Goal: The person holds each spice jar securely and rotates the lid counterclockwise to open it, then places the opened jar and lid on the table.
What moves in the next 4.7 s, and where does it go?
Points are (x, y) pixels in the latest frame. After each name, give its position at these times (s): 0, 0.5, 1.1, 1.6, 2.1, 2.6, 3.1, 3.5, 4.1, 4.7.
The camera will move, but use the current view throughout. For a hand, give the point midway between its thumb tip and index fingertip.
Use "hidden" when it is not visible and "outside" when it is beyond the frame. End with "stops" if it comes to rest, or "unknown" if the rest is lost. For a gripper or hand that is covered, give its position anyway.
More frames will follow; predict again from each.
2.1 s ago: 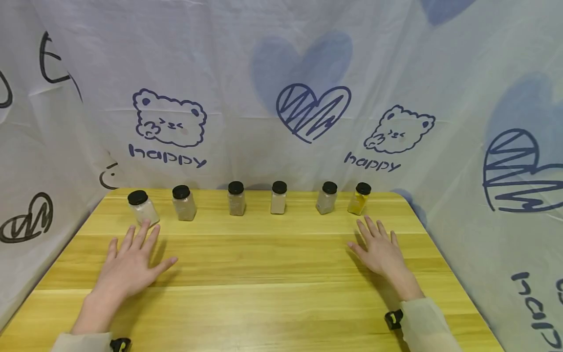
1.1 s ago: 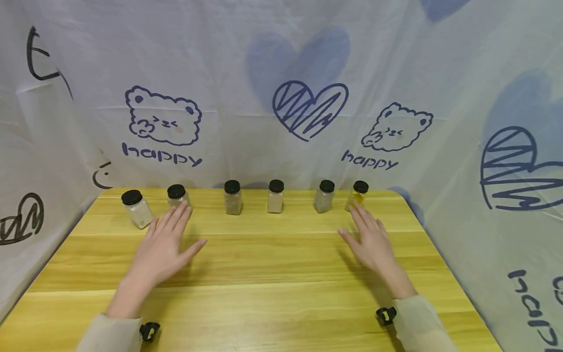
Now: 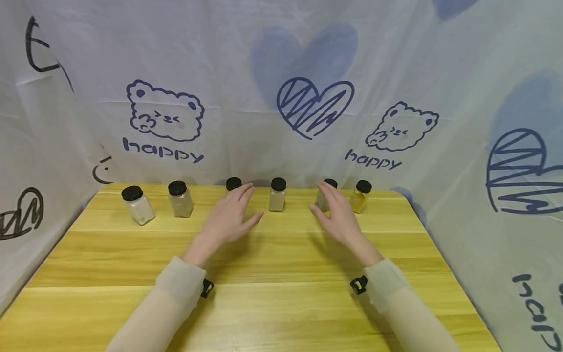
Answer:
clear spice jar with pale beige powder: (277, 199) (277, 199) (277, 199) (277, 202) (280, 216) (282, 221) stops
black jar lid with white liner: (279, 184) (279, 184) (279, 184) (278, 185) (282, 200) (284, 205) stops
left hand: (257, 198) (269, 194) (273, 191) (273, 192) (277, 209) (279, 214) stops
right hand: (310, 193) (296, 185) (282, 183) (278, 185) (279, 198) (280, 202) stops

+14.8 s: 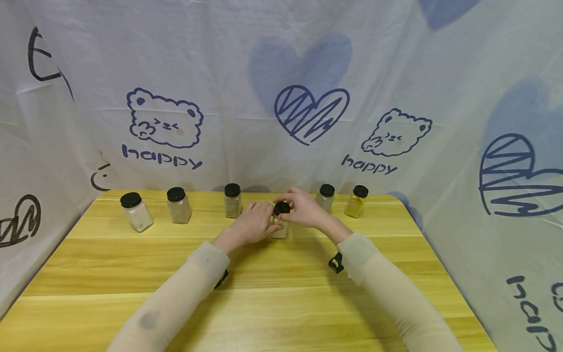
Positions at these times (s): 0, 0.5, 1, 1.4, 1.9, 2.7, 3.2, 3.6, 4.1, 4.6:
black jar lid with white liner: (281, 208) (282, 206) (284, 203) (291, 207) (296, 222) (288, 251) (289, 259) stops
left hand: (275, 220) (275, 221) (275, 221) (276, 220) (276, 219) (276, 218) (276, 218) (277, 217) (278, 207) (295, 196)
right hand: (275, 208) (275, 205) (278, 202) (286, 206) (292, 218) (286, 245) (287, 254) (287, 257) (296, 240) (319, 217)

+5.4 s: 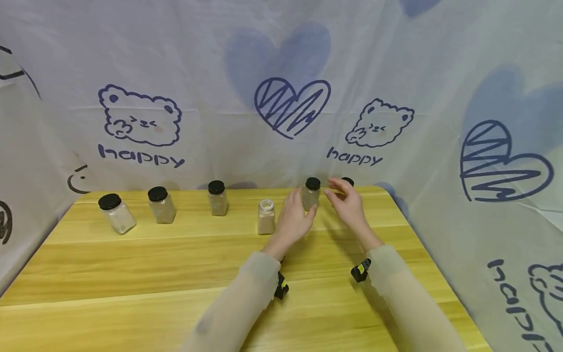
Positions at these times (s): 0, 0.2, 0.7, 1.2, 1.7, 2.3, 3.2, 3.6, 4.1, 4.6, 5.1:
clear spice jar with gray powder: (310, 198) (310, 198) (310, 197) (310, 199) (312, 211) (316, 223) stops
black jar lid: (313, 183) (313, 183) (312, 183) (313, 186) (315, 197) (319, 210) stops
left hand: (305, 194) (305, 193) (305, 190) (306, 193) (308, 205) (311, 217) stops
right hand: (322, 184) (321, 182) (316, 179) (313, 184) (314, 195) (318, 207) (313, 208) stops

